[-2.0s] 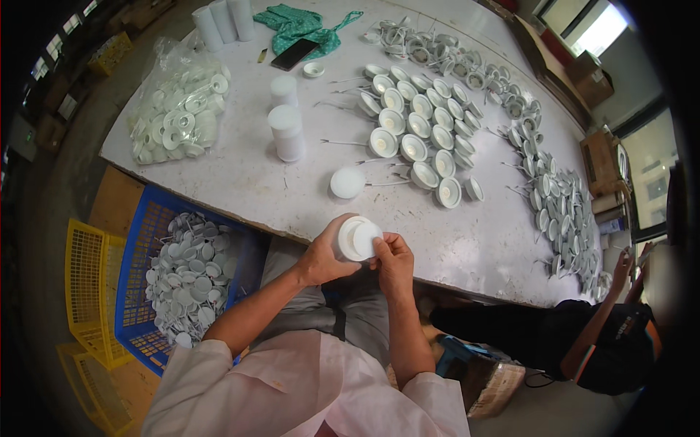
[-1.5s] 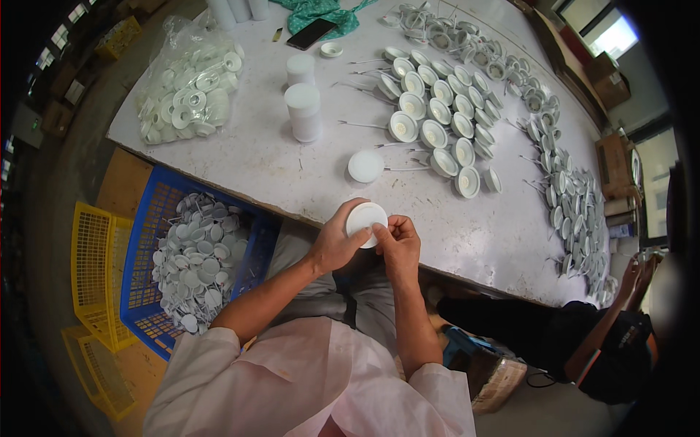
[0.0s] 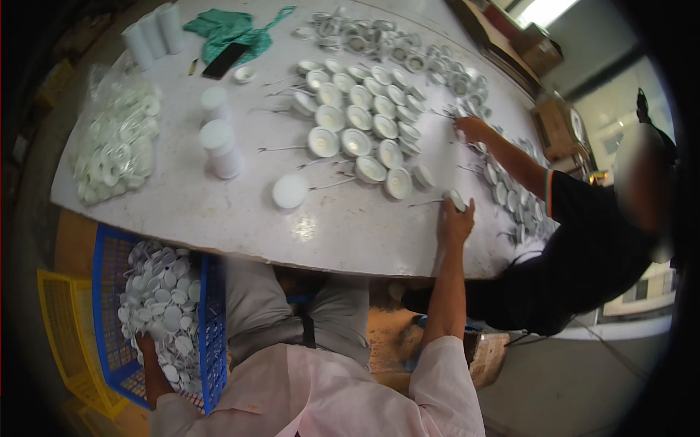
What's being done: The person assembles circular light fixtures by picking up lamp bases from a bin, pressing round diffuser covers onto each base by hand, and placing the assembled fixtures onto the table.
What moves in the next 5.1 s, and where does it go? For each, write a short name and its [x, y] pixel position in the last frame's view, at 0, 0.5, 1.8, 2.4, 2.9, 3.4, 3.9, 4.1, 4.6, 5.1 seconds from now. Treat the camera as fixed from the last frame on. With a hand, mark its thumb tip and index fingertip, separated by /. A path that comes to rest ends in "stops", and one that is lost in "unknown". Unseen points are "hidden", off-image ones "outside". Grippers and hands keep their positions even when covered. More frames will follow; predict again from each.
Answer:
white round lamp base with wire: [457, 201] [441, 217] [253, 283] [271, 272] [285, 260] [297, 264] [293, 269] [286, 270] [172, 287] hidden
white diffuser disc: [290, 190] [290, 190] [298, 189] [320, 205] [312, 255] [299, 262] [294, 267] [287, 269] [172, 285] hidden
white round lamp base with wire: hidden hidden hidden hidden hidden hidden hidden [456, 227] [446, 206] [442, 222]
left hand: [150, 327]/[142, 323] [143, 299]/[124, 294] [281, 303]/[263, 256] [293, 293]/[275, 247] [308, 279]/[290, 235] [308, 278]/[298, 239] [297, 261]/[298, 245] [286, 264]/[287, 248] [177, 291]/[165, 278] [177, 298]/[173, 292]
right hand: [450, 203]/[474, 203] [436, 223]/[455, 210] [312, 188]/[327, 185] [334, 210]/[329, 212] [322, 252]/[326, 256] [308, 260]/[318, 257] [301, 263]/[314, 260] [294, 266]/[307, 262] [434, 214]/[461, 206] [426, 226]/[453, 214]

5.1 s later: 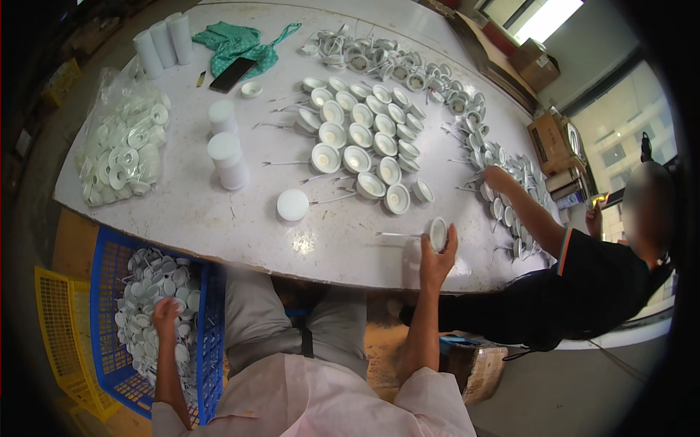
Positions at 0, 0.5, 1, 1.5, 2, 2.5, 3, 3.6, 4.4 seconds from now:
white round lamp base with wire: [437, 234] [269, 285] [255, 292] [261, 291] [278, 278] [292, 273] [293, 275] [290, 279] [177, 297]
white diffuser disc: [292, 204] [292, 204] [300, 198] [312, 199] [326, 225] [299, 270] [298, 270] [295, 275] [177, 297]
white round lamp base with wire: hidden hidden hidden hidden hidden hidden hidden [452, 248] [446, 228]
left hand: [171, 306]/[168, 300] [280, 305]/[277, 257] [277, 309]/[267, 270] [281, 308]/[271, 269] [291, 295]/[281, 254] [304, 285]/[296, 246] [301, 273]/[299, 249] [295, 272]/[298, 252] [178, 292]/[175, 286]
right hand: [421, 238]/[448, 227] [290, 302]/[282, 263] [306, 197]/[325, 204] [323, 193]/[326, 208] [335, 228]/[333, 233] [325, 283]/[312, 269] [312, 292]/[303, 272] [311, 293]/[303, 279] [442, 228]/[466, 219]

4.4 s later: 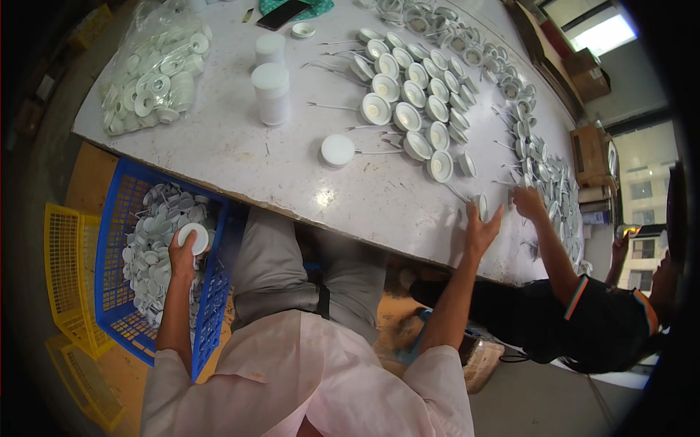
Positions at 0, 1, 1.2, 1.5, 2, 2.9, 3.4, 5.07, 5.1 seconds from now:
white round lamp base with wire: [481, 208] [295, 232] [282, 226] [281, 232] [286, 232] [308, 221] [310, 221] [323, 235] [323, 236]
white diffuser disc: [337, 149] [337, 149] [337, 149] [338, 150] [357, 152] [318, 220] [318, 218] [328, 232] [328, 233]
left hand: [194, 233]/[192, 227] [303, 255]/[316, 198] [300, 253]/[299, 198] [304, 255]/[295, 206] [307, 254]/[297, 207] [320, 242]/[320, 200] [318, 227]/[318, 199] [332, 238]/[326, 212] [333, 238]/[326, 213]
right hand: [475, 208]/[500, 204] [315, 248]/[329, 199] [321, 239]/[334, 188] [353, 154]/[368, 154] [368, 151]/[366, 163] [340, 236]/[327, 219] [331, 240]/[325, 221] [338, 233]/[350, 239] [338, 233]/[349, 239]

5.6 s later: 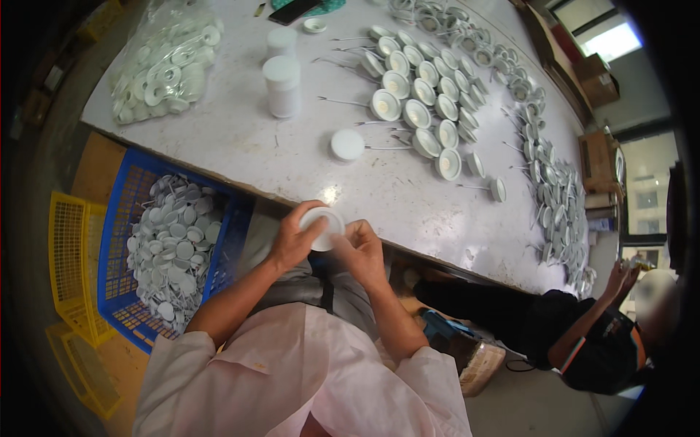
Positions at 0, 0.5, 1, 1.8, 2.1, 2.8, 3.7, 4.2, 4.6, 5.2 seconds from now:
white round lamp base with wire: [322, 228] [212, 235] hidden hidden hidden hidden hidden hidden hidden hidden
white diffuser disc: [322, 228] [212, 235] hidden hidden hidden hidden hidden hidden hidden hidden
white round lamp base with wire: [498, 189] [509, 193] [499, 211] [283, 224] [276, 224] [286, 223] [328, 211] [330, 213] [328, 216] [266, 213]
white diffuser disc: [348, 143] [348, 143] [348, 143] [348, 143] [354, 145] [377, 151] [334, 214] [332, 212] [332, 214] [262, 213]
left hand: [323, 221]/[323, 209] [205, 237]/[202, 228] [155, 271]/[146, 270] [305, 253]/[306, 200] [298, 250]/[294, 203] [305, 250]/[300, 201] [331, 233]/[330, 184] [331, 214]/[332, 192] [329, 206]/[334, 191] [248, 198]/[261, 190]
right hand: [344, 231]/[353, 234] [498, 198]/[508, 182] [491, 193]/[505, 191] [322, 247]/[322, 201] [368, 149]/[381, 150] [389, 150]/[382, 159] [354, 235]/[346, 216] [340, 237]/[337, 216] [341, 236]/[337, 220] [420, 231]/[444, 215]

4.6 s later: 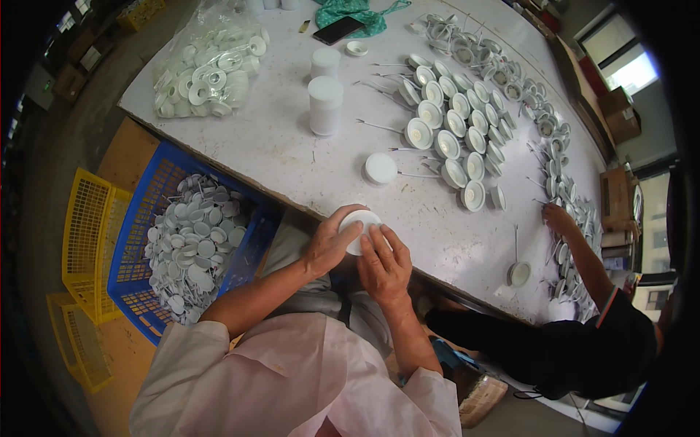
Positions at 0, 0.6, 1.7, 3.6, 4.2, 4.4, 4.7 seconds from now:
white round lamp base with wire: [360, 232] [291, 223] hidden hidden hidden hidden hidden
white diffuser disc: [360, 232] [291, 223] hidden hidden hidden hidden hidden
white round lamp base with wire: [518, 274] [518, 274] [353, 261] [322, 243] [352, 228] [356, 229] [355, 234]
white diffuser disc: [381, 167] [381, 167] [381, 167] [402, 175] [375, 217] [363, 234] [356, 234]
left hand: [358, 224]/[364, 211] [280, 207]/[293, 201] [328, 275]/[338, 230] [333, 265]/[327, 226] [353, 254]/[352, 211] [359, 253]/[360, 215] [357, 239]/[356, 213]
right hand: [365, 254]/[365, 237] [440, 257]/[464, 243] [359, 276]/[367, 229] [409, 187]/[412, 186] [398, 235]/[394, 222] [378, 253]/[373, 237] [367, 258]/[364, 237]

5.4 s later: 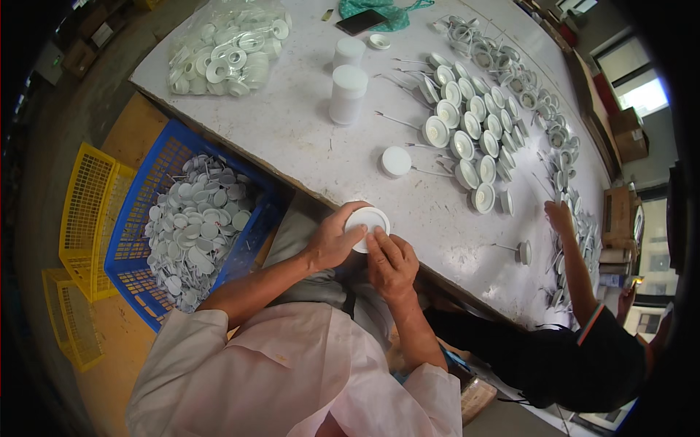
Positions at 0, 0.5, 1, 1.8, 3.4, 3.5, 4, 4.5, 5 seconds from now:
white round lamp base with wire: [366, 229] [268, 213] hidden hidden hidden hidden hidden hidden hidden
white diffuser disc: [366, 229] [270, 213] hidden hidden hidden hidden hidden hidden hidden
white round lamp base with wire: [524, 252] [524, 252] [521, 256] [334, 217] [323, 210] [315, 203] [333, 207] [333, 207] [382, 222]
white diffuser disc: [396, 161] [396, 161] [396, 161] [396, 161] hidden hidden hidden hidden [425, 225]
left hand: [365, 227]/[368, 208] [261, 202]/[267, 196] [176, 227]/[173, 225] [338, 245]/[339, 197] [343, 225]/[334, 186] [337, 218]/[328, 179] [350, 226]/[345, 184] [353, 232]/[347, 194] [368, 247]/[375, 209]
right hand: [377, 251]/[371, 237] [489, 247]/[514, 240] [516, 253]/[534, 259] [368, 226]/[380, 186] [414, 213]/[419, 204] [416, 206]/[421, 198] [409, 209]/[421, 195] [414, 218]/[420, 209] [421, 230]/[416, 225]

